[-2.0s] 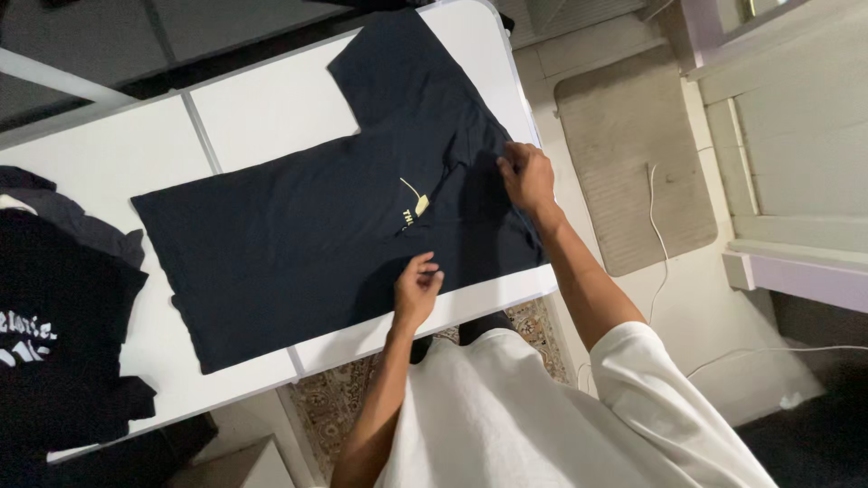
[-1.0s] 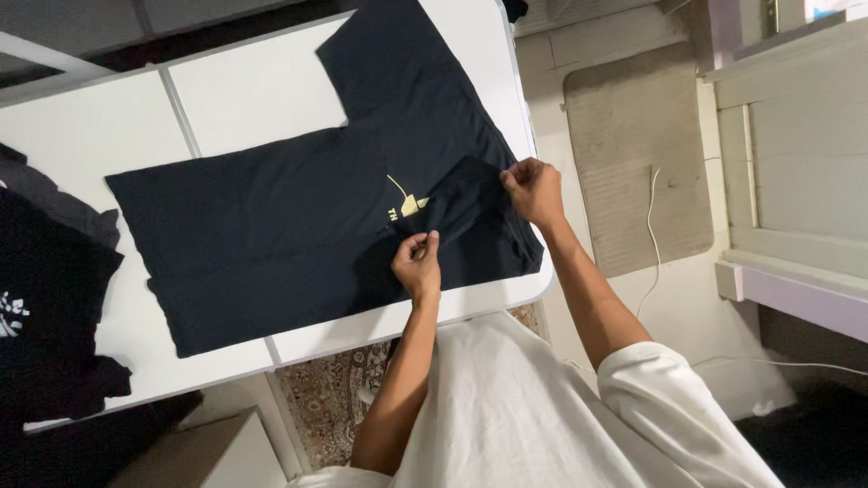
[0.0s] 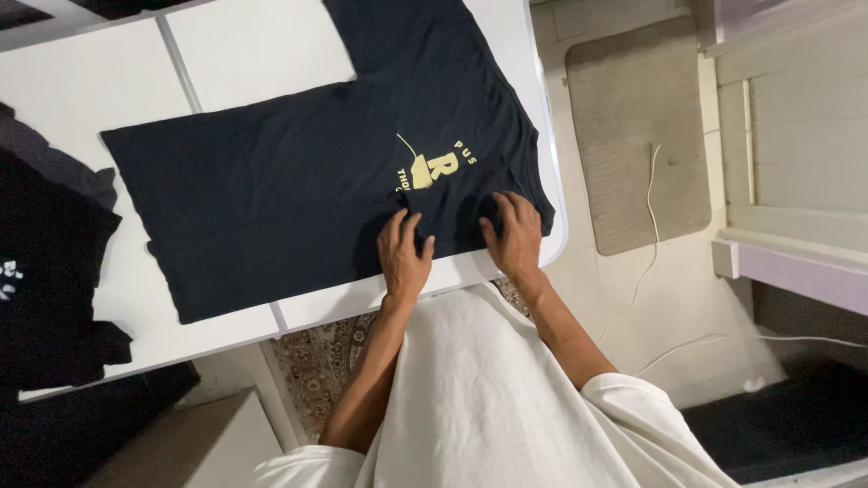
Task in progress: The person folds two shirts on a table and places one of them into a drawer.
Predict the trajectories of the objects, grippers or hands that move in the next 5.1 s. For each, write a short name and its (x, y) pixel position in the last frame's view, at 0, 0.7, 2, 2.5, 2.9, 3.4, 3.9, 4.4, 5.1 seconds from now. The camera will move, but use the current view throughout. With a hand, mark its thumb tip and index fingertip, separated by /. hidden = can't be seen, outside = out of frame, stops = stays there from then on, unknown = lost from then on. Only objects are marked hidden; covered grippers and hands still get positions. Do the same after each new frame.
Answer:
dark navy T-shirt with yellow print: (346, 183) (330, 185) (330, 185) (347, 180) (348, 175) (345, 212) (372, 218) stops
left hand: (427, 238)/(414, 220) (303, 269)/(272, 244) (148, 228)/(119, 207) (132, 148)/(123, 127) (122, 148)/(110, 146) (130, 218)/(122, 212) (205, 285)/(199, 281) (333, 268)/(319, 245) (304, 218)/(272, 201)
right hand: (490, 217)/(502, 198) (417, 236)/(420, 197) (432, 90)/(442, 51) outside outside (500, 112)/(497, 104) (497, 255)/(492, 256) (485, 213)/(490, 194) (510, 146)/(518, 109)

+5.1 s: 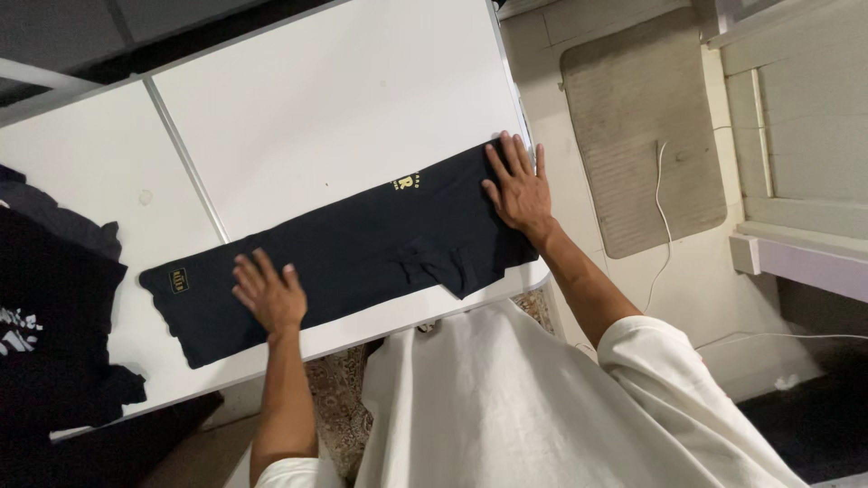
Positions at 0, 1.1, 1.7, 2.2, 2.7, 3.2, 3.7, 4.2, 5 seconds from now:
dark navy T-shirt with yellow print: (355, 251) (359, 244) (361, 244) (368, 246) (358, 250) (358, 250) (358, 250) (343, 253) (321, 262)
left hand: (288, 266)/(256, 251) (446, 287)/(450, 281) (440, 280)/(437, 262) (429, 189)/(422, 188) (454, 213)/(444, 188) (356, 287)/(329, 270) (259, 359)/(228, 366) (171, 339)/(143, 354) (169, 333)/(175, 333)
right hand: (485, 182)/(490, 144) (493, 281)/(488, 267) (528, 242)/(530, 237) (509, 159)/(514, 157) (467, 206)/(466, 173) (486, 225)/(485, 196) (445, 297)/(447, 269) (231, 365)/(201, 336) (177, 374)/(136, 334)

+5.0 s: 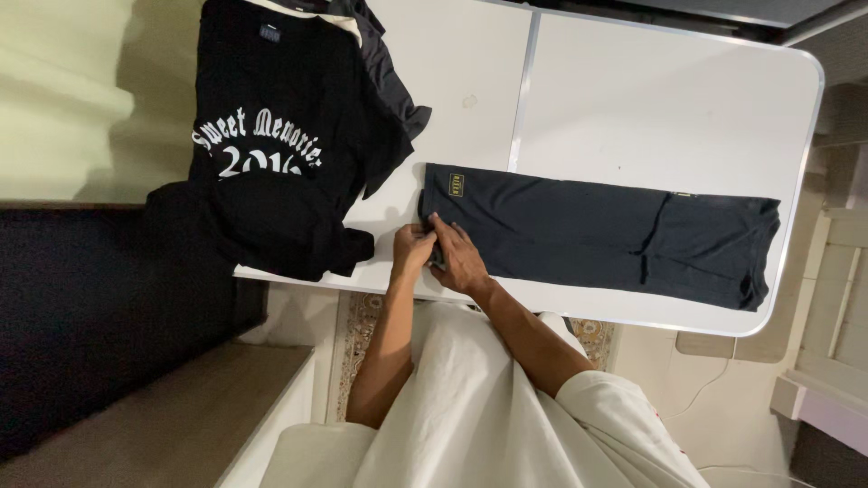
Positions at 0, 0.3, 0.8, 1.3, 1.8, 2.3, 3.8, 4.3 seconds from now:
dark navy T-shirt with yellow print: (597, 233) (598, 241) (611, 247) (656, 257) (642, 245) stops
left hand: (436, 229)/(427, 232) (419, 230)/(418, 221) (453, 208)/(464, 166) (594, 192)/(605, 177) (640, 212)/(645, 199) (642, 192)/(642, 175) (549, 261)/(549, 199) (558, 263)/(548, 198)
right hand: (434, 269)/(436, 215) (453, 250)/(441, 223) (502, 236)/(491, 218) (620, 288)/(618, 255) (643, 294)/(634, 274) (659, 299)/(661, 290) (548, 254)/(560, 220) (618, 254)/(639, 228)

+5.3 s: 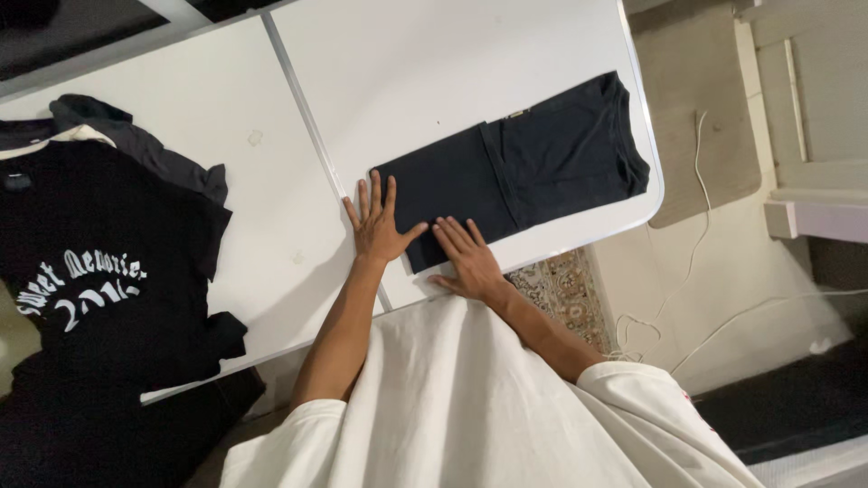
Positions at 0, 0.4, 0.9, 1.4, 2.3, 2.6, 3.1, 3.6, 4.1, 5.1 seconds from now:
dark navy T-shirt with yellow print: (505, 174) (500, 196) (477, 214) (484, 181) (520, 147) (520, 147) (520, 147) (520, 147) (520, 147) (493, 147)
left hand: (427, 228)/(390, 177) (414, 273)/(390, 239) (388, 310)/(395, 293) (411, 213)/(409, 205) (482, 91)/(475, 73) (513, 165)/(516, 131) (469, 168)/(453, 129) (501, 211)/(475, 167) (501, 209)/(474, 165) (457, 283)/(463, 272)
right hand: (430, 274)/(438, 224) (448, 326)/(440, 289) (477, 341)/(462, 322) (519, 261)/(514, 255) (591, 146)/(604, 145) (506, 156)/(524, 124) (520, 167)/(545, 134) (540, 140)/(561, 110) (474, 119)/(483, 79) (473, 187)/(478, 165)

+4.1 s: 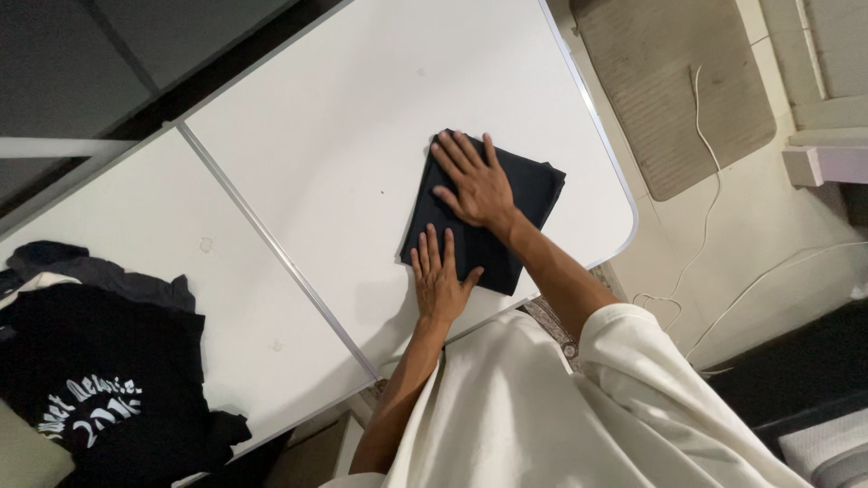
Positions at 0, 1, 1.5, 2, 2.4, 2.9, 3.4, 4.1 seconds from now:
dark navy T-shirt with yellow print: (480, 213) (454, 229) (365, 315) (316, 391) (443, 387) (597, 377) (690, 395) (836, 338)
left hand: (482, 268)/(446, 230) (455, 342)/(461, 327) (345, 306)/(377, 279) (282, 362)/(328, 330) (408, 331)/(454, 314) (537, 316)/(560, 308) (639, 393)/(676, 337) (783, 345)/(814, 280)
right hand: (434, 190)/(434, 147) (445, 266)/(445, 243) (416, 316)/(413, 299) (456, 346)/(448, 318) (500, 411)/(516, 336) (622, 411)/(650, 358) (691, 415)/(722, 370) (820, 370)/(861, 321)

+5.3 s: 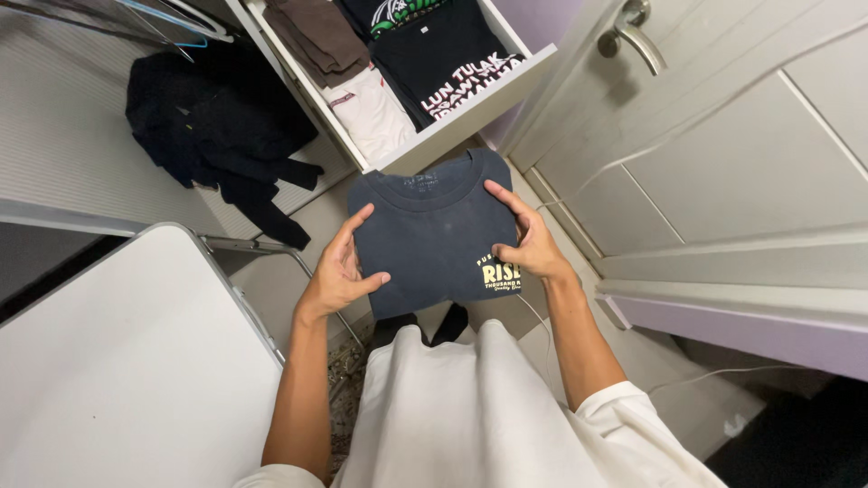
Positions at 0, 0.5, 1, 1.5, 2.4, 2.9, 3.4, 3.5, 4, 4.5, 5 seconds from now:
dark navy T-shirt with yellow print: (437, 236) (440, 59) outside outside outside outside outside outside stops
left hand: (388, 280)/(371, 208) (401, 128)/(380, 59) (411, 43)/outside (428, 59)/(391, 31) (468, 55)/(468, 56) (469, 66)/(469, 68) (460, 56)/(459, 54) (449, 49)/(448, 48) (423, 73)/(420, 71) (408, 95)/(405, 94) (407, 271)/(396, 275)
right hand: (496, 252)/(484, 187) (504, 99)/(488, 34) outside (477, 7)/outside (491, 42)/(482, 33) (489, 55)/(483, 48) (487, 35)/(480, 33) (476, 23)/(468, 17) (434, 32)/(426, 27) (407, 53)/(397, 52) (435, 196)/(427, 200)

